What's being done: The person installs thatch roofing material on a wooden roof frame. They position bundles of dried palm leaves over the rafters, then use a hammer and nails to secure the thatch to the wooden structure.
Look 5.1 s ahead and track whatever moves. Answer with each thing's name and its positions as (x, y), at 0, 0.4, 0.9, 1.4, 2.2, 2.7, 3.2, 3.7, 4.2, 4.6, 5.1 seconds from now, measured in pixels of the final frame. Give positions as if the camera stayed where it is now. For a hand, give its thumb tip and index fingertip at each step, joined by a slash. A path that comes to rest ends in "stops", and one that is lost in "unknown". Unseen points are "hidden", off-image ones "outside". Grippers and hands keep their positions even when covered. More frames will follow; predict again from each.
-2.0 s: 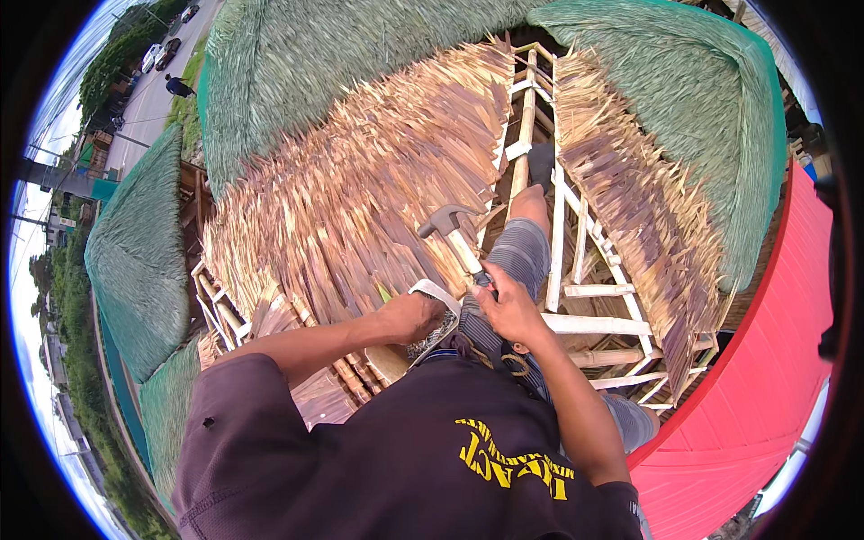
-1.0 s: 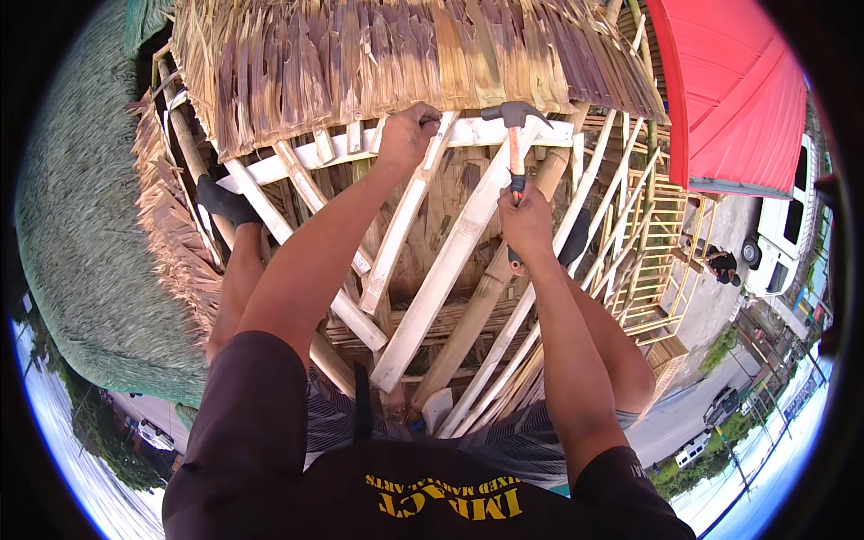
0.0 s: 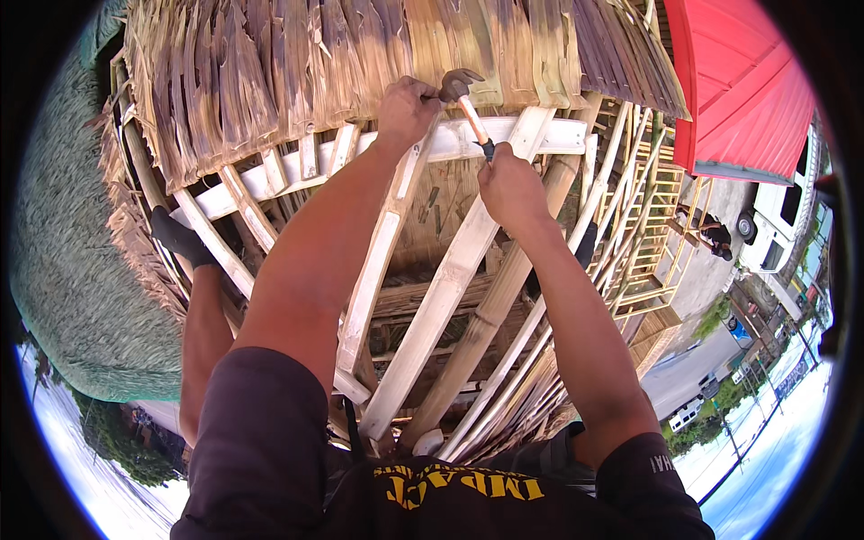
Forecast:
claw hammer: (473, 119) (482, 88) (554, 96) (487, 195) (468, 292) (584, 161) (490, 110) (455, 103) (458, 112) (221, 427) (301, 519)
left hand: (438, 102)/(432, 94) (418, 106)/(425, 85) (421, 103)/(424, 86) (454, 257)/(466, 224) (394, 301)/(391, 286) (508, 88)/(502, 83) (424, 101)/(419, 93) (406, 98)/(417, 71) (363, 159)/(365, 128) (189, 425)/(175, 407) (341, 510)/(334, 515)
right hand: (487, 169)/(501, 164) (487, 135)/(505, 126) (509, 129)/(528, 124) (470, 245)/(477, 249) (465, 338)/(486, 293) (571, 215)/(593, 176) (499, 186)/(513, 123) (482, 165)/(471, 109) (476, 186)/(489, 141) (248, 446)/(242, 432) (308, 523)/(299, 515)

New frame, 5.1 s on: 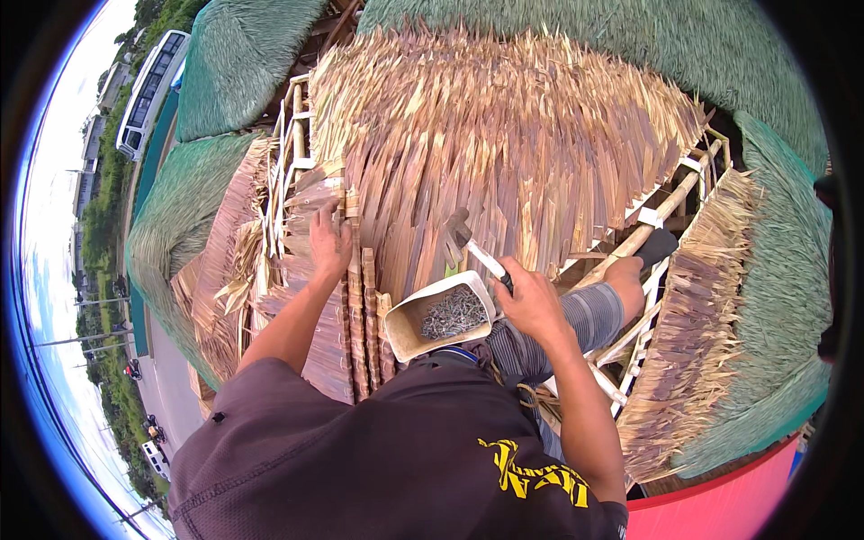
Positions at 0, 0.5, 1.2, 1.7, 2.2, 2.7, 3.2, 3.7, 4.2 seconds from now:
claw hammer: (482, 256) (430, 274) (411, 274) (407, 265) (647, 304) (637, 334) (652, 392) (621, 432) (673, 413)
dried palm thatch panel: (313, 283) (313, 283) (319, 272) (307, 211) (602, 212) (584, 212) (645, 267) (653, 335) (696, 382)
left hand: (350, 224)/(335, 202) (352, 246)/(331, 221) (353, 274)/(335, 247) (381, 195)/(396, 155) (456, 314)/(467, 311) (449, 329)/(454, 315) (517, 157)/(518, 148) (612, 206)/(610, 199) (704, 323)/(704, 320)
right hand: (496, 283)/(500, 267) (447, 292)/(452, 277) (427, 293)/(427, 275) (428, 277)/(412, 226) (629, 281)/(631, 279) (619, 312)/(626, 309) (648, 370)/(656, 368) (622, 410)/(627, 409) (680, 395)/(681, 397)

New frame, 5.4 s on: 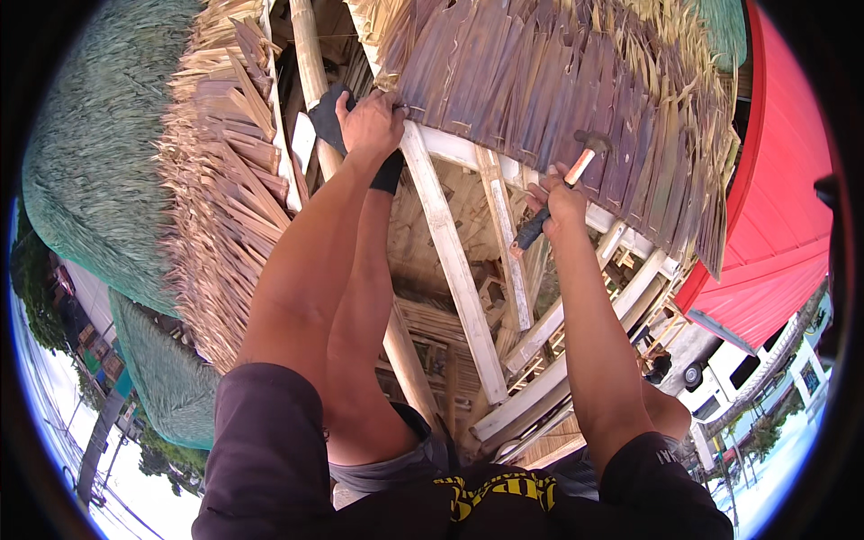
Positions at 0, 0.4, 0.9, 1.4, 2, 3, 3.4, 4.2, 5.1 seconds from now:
claw hammer: (576, 169) (448, 122) (440, 117) (446, 137) (444, 115) (432, 129) (322, 475) (343, 524) (553, 441)
dried palm thatch panel: (553, 115) (553, 120) (552, 113) (554, 114) (552, 105) (609, 141) stops
left hand: (401, 114)/(396, 105) (400, 112)/(395, 103) (397, 115)/(392, 106) (393, 113)/(393, 108) (395, 116)/(393, 109) (271, 294)/(268, 266) (349, 517)/(352, 507) (379, 516)/(381, 506) (458, 481)/(466, 472)
right hand: (548, 169)/(551, 166) (467, 187)/(478, 160) (455, 176)/(467, 159) (462, 189)/(472, 177) (450, 174)/(463, 157) (444, 190)/(458, 181) (361, 498)/(352, 471) (385, 537)/(370, 523) (500, 476)/(501, 462)

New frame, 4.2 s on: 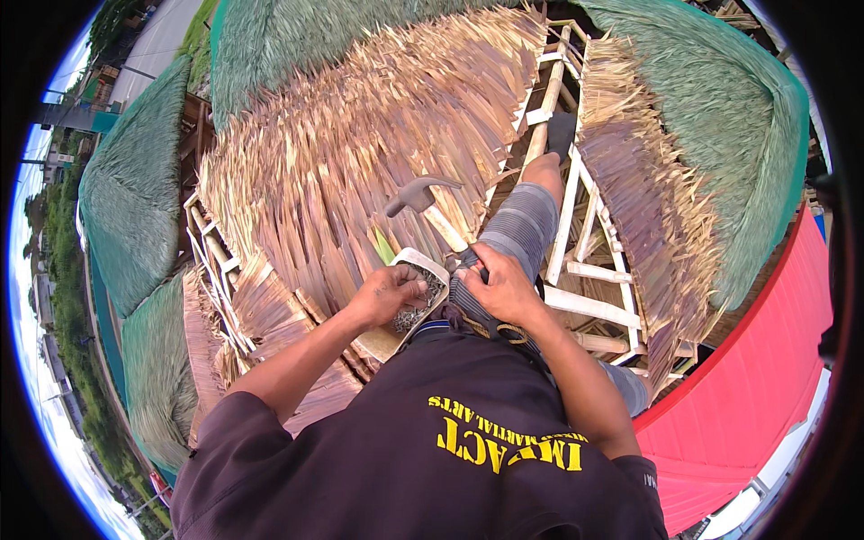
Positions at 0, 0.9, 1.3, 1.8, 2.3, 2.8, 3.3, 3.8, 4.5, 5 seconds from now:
claw hammer: (444, 227) (634, 231) (624, 253) (617, 226) (629, 229) (629, 217) (640, 270) (641, 334) stops
left hand: (424, 286)/(422, 287) (590, 226)/(587, 233) (611, 203)/(613, 201) (603, 210)/(604, 207) (599, 208)/(603, 206) (597, 205)/(604, 201) (615, 265)/(615, 264) (630, 308)/(628, 308) (630, 313)/(632, 310) (628, 308)/(635, 307)
right hand: (464, 273)/(465, 249) (610, 236)/(602, 244) (610, 258)/(611, 266) (609, 240)/(611, 247) (618, 240)/(620, 248) (620, 230)/(622, 237) (624, 264)/(622, 271) (633, 324)/(627, 331) (629, 337)/(627, 344) (633, 335)/(630, 342)

